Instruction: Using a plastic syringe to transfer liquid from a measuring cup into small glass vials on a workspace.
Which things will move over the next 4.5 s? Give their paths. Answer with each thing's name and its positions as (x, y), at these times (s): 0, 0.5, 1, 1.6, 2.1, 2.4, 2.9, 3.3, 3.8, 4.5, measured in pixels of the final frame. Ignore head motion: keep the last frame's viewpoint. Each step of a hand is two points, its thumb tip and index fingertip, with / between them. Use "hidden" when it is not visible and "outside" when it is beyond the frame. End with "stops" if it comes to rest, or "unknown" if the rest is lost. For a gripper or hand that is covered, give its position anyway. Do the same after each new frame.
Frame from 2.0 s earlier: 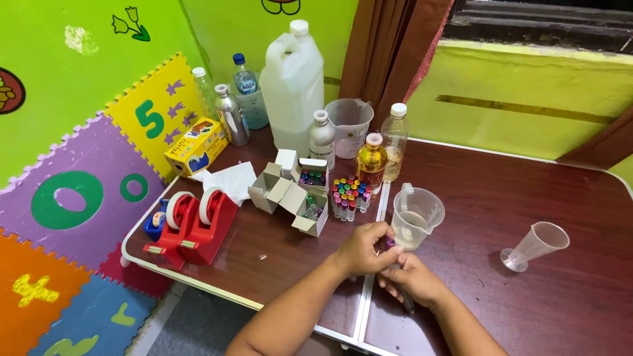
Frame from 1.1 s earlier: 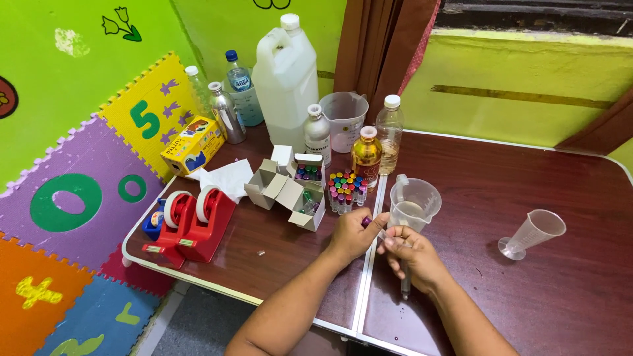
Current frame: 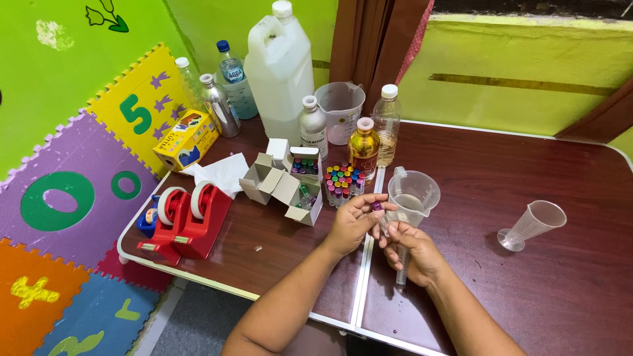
small clear glass vial: (384, 223) (379, 223) (380, 228) (377, 234) stops
purple vial cap: (377, 206) (351, 203) (360, 207) (357, 211) stops
left hand: (382, 212)/(386, 195) (363, 205)/(363, 202) (379, 206)/(371, 204) (383, 212)/(362, 216) (384, 209)/(360, 217) (383, 207)/(359, 216) (381, 205)/(360, 216) (382, 204)/(358, 216) (382, 208)/(359, 218) (384, 210)/(358, 219)
right hand: (389, 227)/(384, 228) (386, 231)/(382, 232) (385, 232)/(381, 233) (380, 235)/(379, 235) stops

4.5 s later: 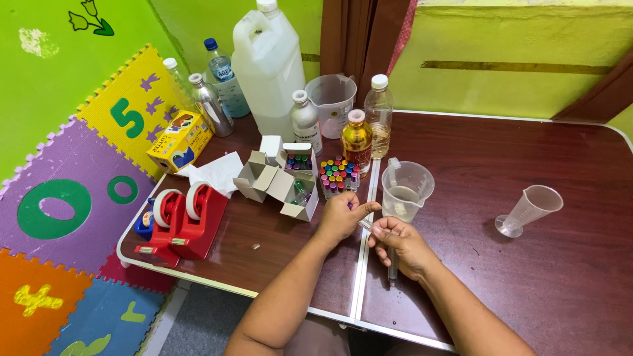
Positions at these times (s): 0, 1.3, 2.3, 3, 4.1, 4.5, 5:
clear plastic syringe: (393, 261) (393, 251) (391, 261) (390, 264) (393, 260) (392, 262) (400, 244)
small clear glass vial: (368, 226) (369, 220) (365, 226) (366, 231) (374, 223) (369, 210) (377, 221)
purple vial cap: (350, 206) hidden (348, 214) hidden (362, 212) (363, 215) hidden
left hand: (378, 203)/(353, 214) (353, 194)/(360, 213) (338, 214)/(355, 223) (351, 227)/(352, 229) (385, 230)/(378, 206) (380, 208)/(376, 218) (379, 214)/(384, 208)
right hand: (373, 228)/(373, 230) (377, 226)/(383, 218) (380, 226)/(380, 225) (377, 230)/(376, 230) (388, 221)/(380, 222) (377, 223)/(375, 228) (377, 231)/(392, 219)

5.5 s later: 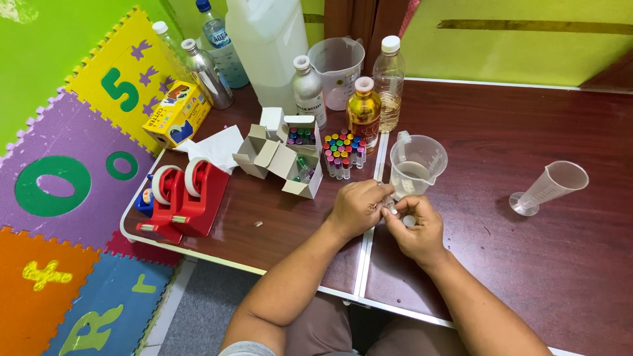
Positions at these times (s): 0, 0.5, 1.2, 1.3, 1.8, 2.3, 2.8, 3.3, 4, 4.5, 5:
small clear glass vial: (389, 205) (391, 203) (393, 201) (393, 201) (392, 200) (389, 203) (387, 205) (378, 200) (371, 189) stops
left hand: (386, 199)/(396, 190) (383, 198)/(393, 189) (384, 197)/(393, 189) (384, 197)/(392, 190) (383, 199)/(392, 191) (384, 198)/(391, 192) (383, 205)/(392, 195) (376, 198)/(385, 191) (374, 172)/(381, 190) (379, 173)/(381, 187) (386, 186)/(378, 196)
right hand: (386, 211)/(398, 207) (389, 206)/(399, 207) (389, 204)/(402, 202) (390, 204)/(401, 202) (390, 206)/(401, 205) (387, 208)/(398, 209) (385, 213)/(393, 215) (374, 222)/(384, 225) (385, 216)/(396, 217) (394, 218)/(388, 213) (392, 228)/(379, 221)

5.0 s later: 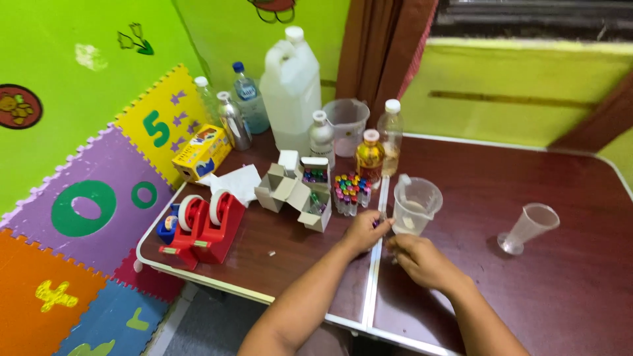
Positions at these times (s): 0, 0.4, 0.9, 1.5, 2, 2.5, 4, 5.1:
clear plastic syringe: hidden (449, 190) (414, 192) (407, 200) (416, 199) (420, 195) (407, 199) (404, 203)
small clear glass vial: (383, 222) (384, 219) (386, 217) (384, 222) (385, 222) (385, 221) (394, 228) (393, 231)
left hand: (392, 220)/(384, 229) (394, 219)/(378, 228) (394, 221)/(384, 227) (393, 226)/(383, 230) (394, 226)/(383, 231) (396, 225)/(385, 231) (404, 233)/(394, 234) (405, 235)/(390, 235)
right hand: (399, 255)/(387, 249) (445, 188)/(437, 172) (412, 189)/(413, 178) (405, 204)/(408, 196) (416, 193)/(418, 188) (419, 187)/(420, 183) (401, 190)/(404, 174) (398, 194)/(400, 179)

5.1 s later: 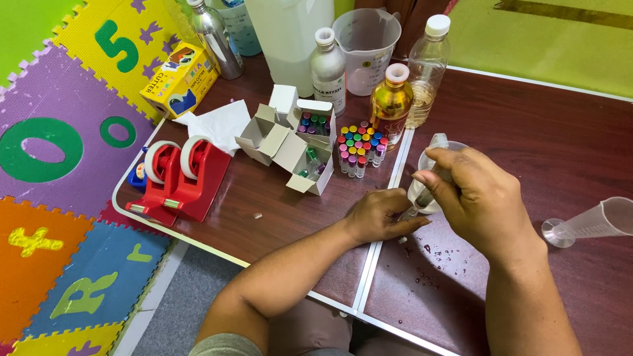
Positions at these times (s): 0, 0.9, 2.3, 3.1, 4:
right hand: (422, 176)/(429, 154) (418, 179)/(425, 156) (418, 177)/(426, 160) (417, 176)/(423, 161) (417, 177)/(419, 165)

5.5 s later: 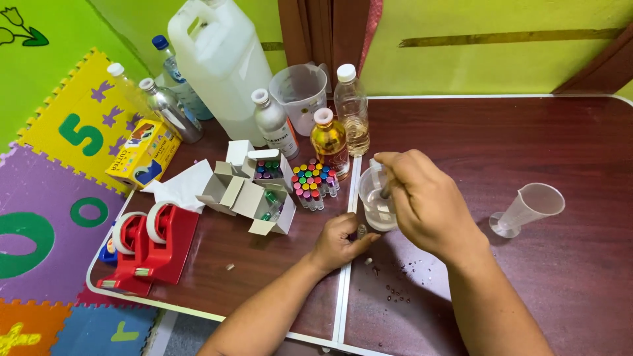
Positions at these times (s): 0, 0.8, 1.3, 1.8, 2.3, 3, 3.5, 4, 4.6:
clear plastic syringe: (385, 185) (379, 199) hidden hidden hidden hidden (393, 187) (370, 204) (364, 213)
left hand: (378, 235)/(357, 240) (376, 236)/(362, 239) (376, 234)/(361, 238) (369, 228)/(356, 234) (367, 224)/(354, 233) (374, 234)/(359, 239) (388, 241)/(368, 244) (379, 243)/(359, 245) (377, 245)/(355, 246)
right hand: (395, 177)/(376, 166) (391, 195)/(388, 190) (384, 195)/(391, 189) (382, 189)/(393, 185) (377, 193)/(387, 190) (385, 182)/(382, 177) (385, 192)/(384, 165) (361, 209)/(359, 186) (356, 215)/(356, 195)

